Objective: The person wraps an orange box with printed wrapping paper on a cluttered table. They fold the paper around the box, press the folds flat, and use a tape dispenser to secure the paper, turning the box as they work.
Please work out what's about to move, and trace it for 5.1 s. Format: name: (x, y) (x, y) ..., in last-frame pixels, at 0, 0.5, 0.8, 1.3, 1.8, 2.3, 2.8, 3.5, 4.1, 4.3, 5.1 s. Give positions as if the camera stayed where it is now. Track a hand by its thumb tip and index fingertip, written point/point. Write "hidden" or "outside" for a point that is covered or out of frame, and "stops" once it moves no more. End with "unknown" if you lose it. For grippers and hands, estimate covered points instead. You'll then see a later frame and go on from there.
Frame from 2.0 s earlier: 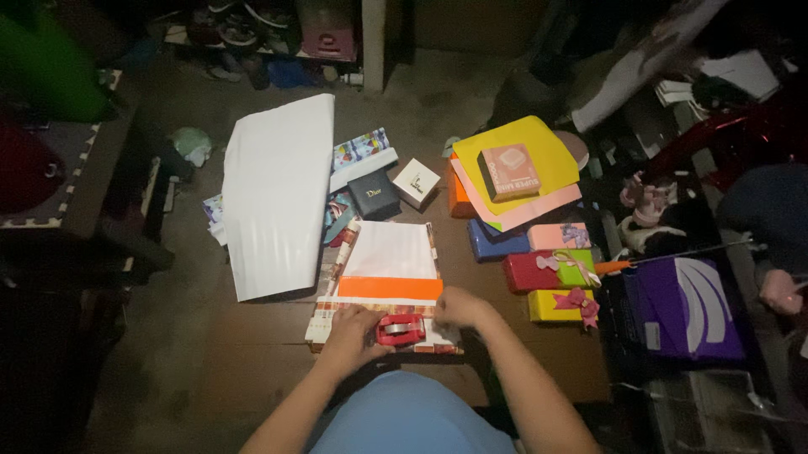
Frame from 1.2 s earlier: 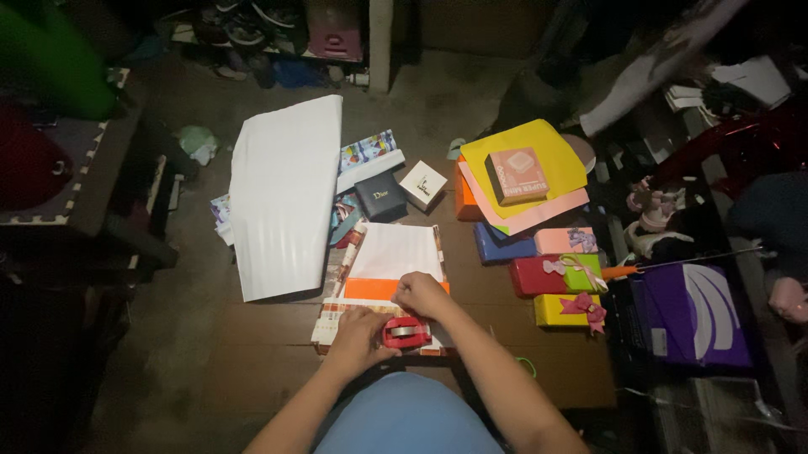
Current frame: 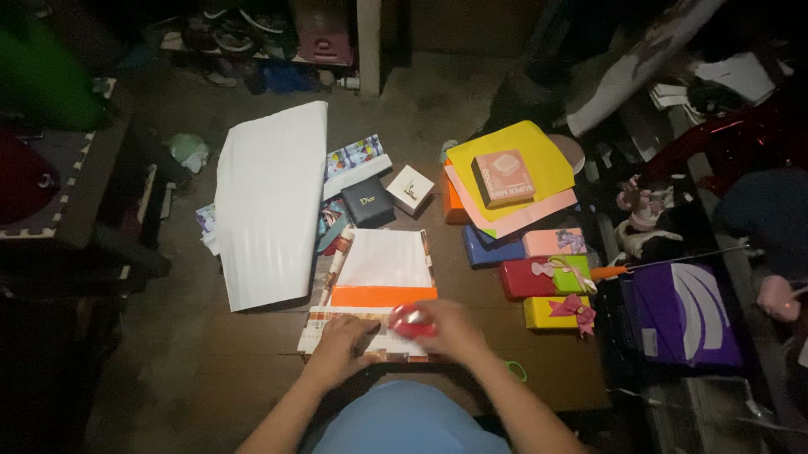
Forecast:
printed wrapping paper: (383, 305) (384, 310) (386, 312) (385, 321) (382, 329) (383, 328) stops
red tape dispenser: (413, 323) (475, 296) (491, 301) stops
left hand: (374, 360)/(374, 325) (345, 296)/(341, 285) (347, 275)/(337, 267) (335, 271)/(331, 259) (310, 283)/(318, 278) (304, 276)/(322, 288) (323, 278)/(325, 277) (331, 298)/(317, 279) (373, 320)/(381, 306) (374, 319)/(382, 307) (382, 357)/(375, 308)
right hand: (414, 339)/(417, 306) (462, 301)/(473, 284) (422, 276)/(429, 262) (435, 259)/(437, 259) (454, 276)/(451, 278) (455, 283)/(449, 295) (455, 282)/(461, 278) (457, 293)/(465, 284) (427, 327)/(436, 315) (403, 362)/(397, 346) (419, 312)/(427, 296)

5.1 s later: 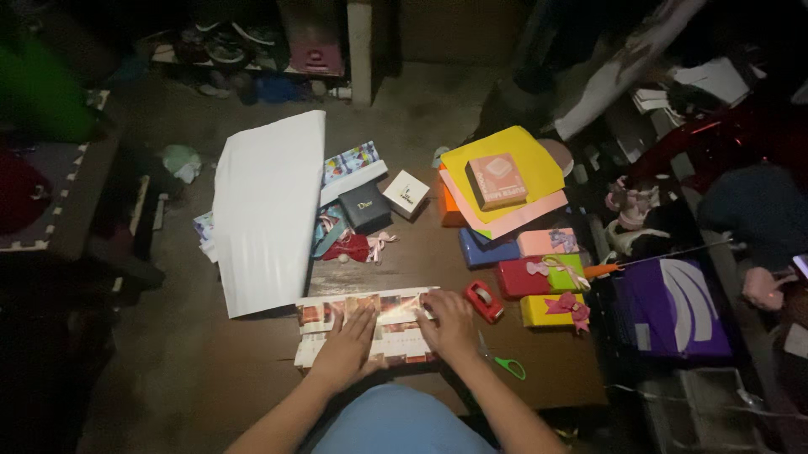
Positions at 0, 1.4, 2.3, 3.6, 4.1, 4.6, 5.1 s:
red tape dispenser: (484, 300) (478, 300) (376, 356) (373, 357) (378, 357) stops
left hand: (381, 362)/(373, 313) (375, 370)/(355, 320) (379, 379)/(354, 322) stops
right hand: (417, 316)/(424, 300) (476, 318)/(487, 291) (389, 361)/(384, 331) (378, 357)/(369, 337) (392, 352)/(382, 335) (420, 351)/(418, 351) (407, 334)/(413, 333)

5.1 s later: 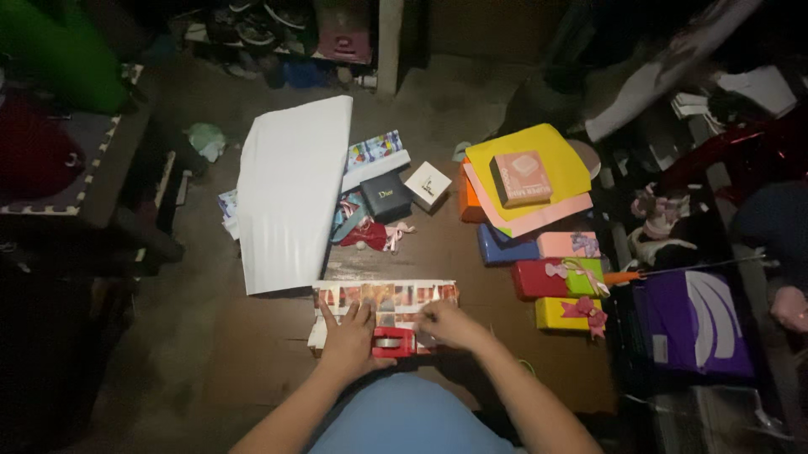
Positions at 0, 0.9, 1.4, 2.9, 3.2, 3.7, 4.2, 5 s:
left hand: (390, 370)/(370, 311) (391, 368)/(370, 312) (391, 367)/(368, 311) (388, 365)/(365, 307) (398, 363)/(368, 306) (411, 361)/(407, 314) (409, 367)/(407, 315) (411, 365)/(412, 305)
right hand: (417, 326)/(422, 326) (385, 310)/(393, 308) (393, 312)/(405, 303) (420, 354)/(428, 360) (432, 294)/(431, 299) (422, 301)/(425, 308) (421, 314)/(426, 314) (413, 314)/(428, 302)

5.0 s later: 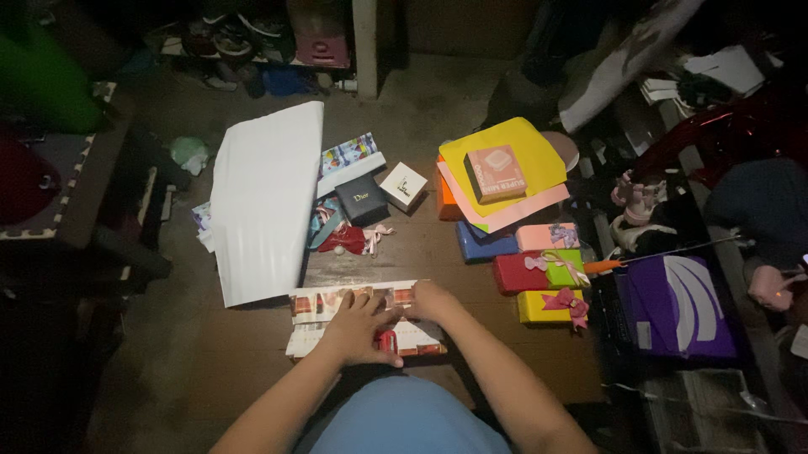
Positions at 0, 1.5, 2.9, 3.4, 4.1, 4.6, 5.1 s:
printed wrapping paper: (369, 319) (372, 319) (386, 323) (386, 322) (387, 322) (380, 319) (375, 323)
red tape dispenser: (385, 340) (381, 347) (384, 347) (384, 347) (384, 347) (379, 346) (490, 303)
left hand: (400, 368)/(399, 307) (371, 373)/(369, 332) (341, 320)/(334, 314) (342, 321)/(335, 314) (341, 318)/(336, 305) (341, 319)/(319, 306) (291, 321)/(284, 311)
right hand: (403, 315)/(417, 303) (427, 345)/(428, 343) (364, 307)/(368, 312) (348, 321)/(360, 323) (347, 325)/(368, 313) (386, 360)/(380, 315) (481, 316)/(500, 296)

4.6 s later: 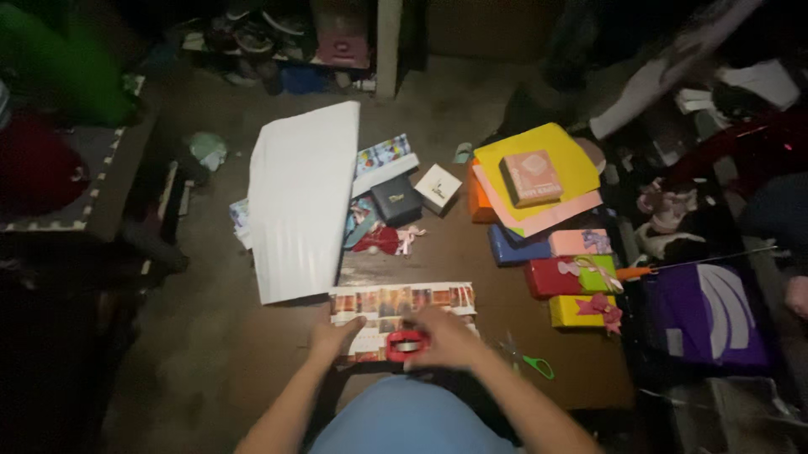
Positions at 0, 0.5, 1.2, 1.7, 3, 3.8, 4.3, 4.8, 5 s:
orange box: hidden hidden hidden (474, 298) (401, 301) (404, 306) (407, 309) hidden hidden
printed wrapping paper: (401, 319) (396, 323) (390, 322) (430, 314) (400, 321) (426, 263) (405, 329) (401, 272) (405, 284)
red tape dispenser: (408, 346) (515, 306) (511, 313) stops
left hand: (363, 318)/(340, 304) (315, 319)/(307, 309) (389, 377)/(415, 293) (411, 368)/(425, 276) (395, 335)/(362, 273) (368, 285)/(367, 246) (376, 298)/(372, 265) (369, 270)/(377, 267) (376, 281)/(372, 267)
right hand: (413, 360)/(406, 315) (501, 318)/(520, 299) (468, 330)/(472, 317) (490, 317)/(473, 306) (427, 338)/(451, 273) (442, 302)/(447, 257) (469, 282)/(437, 281) (439, 322)/(443, 249) (437, 379)/(442, 286)

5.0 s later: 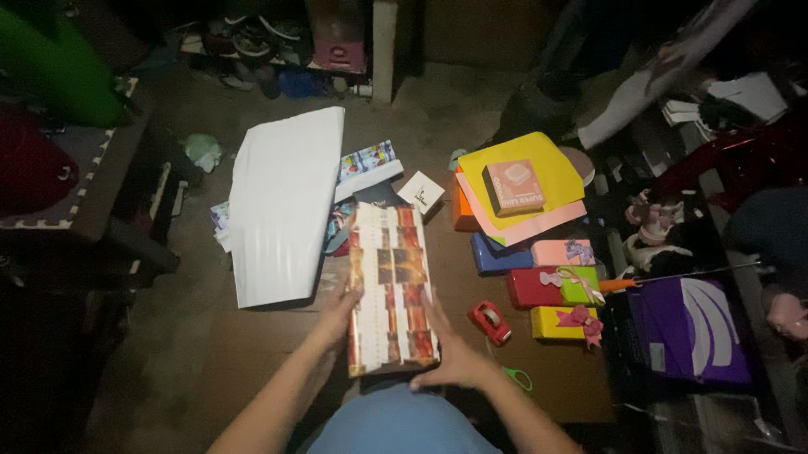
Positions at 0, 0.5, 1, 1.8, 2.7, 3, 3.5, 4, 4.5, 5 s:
orange box: hidden hidden hidden hidden (388, 331) (386, 330) (390, 302) (395, 295) stops
printed wrapping paper: (391, 290) (393, 311) (391, 312) (392, 307) (387, 340) (387, 344) (390, 318) (395, 313) stops
left hand: (362, 287)/(359, 272) (371, 395)/(358, 352) (357, 383)/(357, 363) (354, 367)/(353, 353) (362, 304)/(342, 300) (377, 290)/(348, 292) (359, 336)/(348, 282) (356, 322)/(362, 284) (358, 323)/(369, 300) (360, 329)/(367, 315)
right hand: (418, 388)/(426, 294) (405, 381)/(433, 326) (411, 375)/(429, 338) (432, 366)/(436, 332) (413, 386)/(431, 311) (418, 358)/(430, 313) (419, 336)/(439, 297) (433, 328)/(426, 295) (431, 331)/(418, 306) (432, 332)/(417, 309)

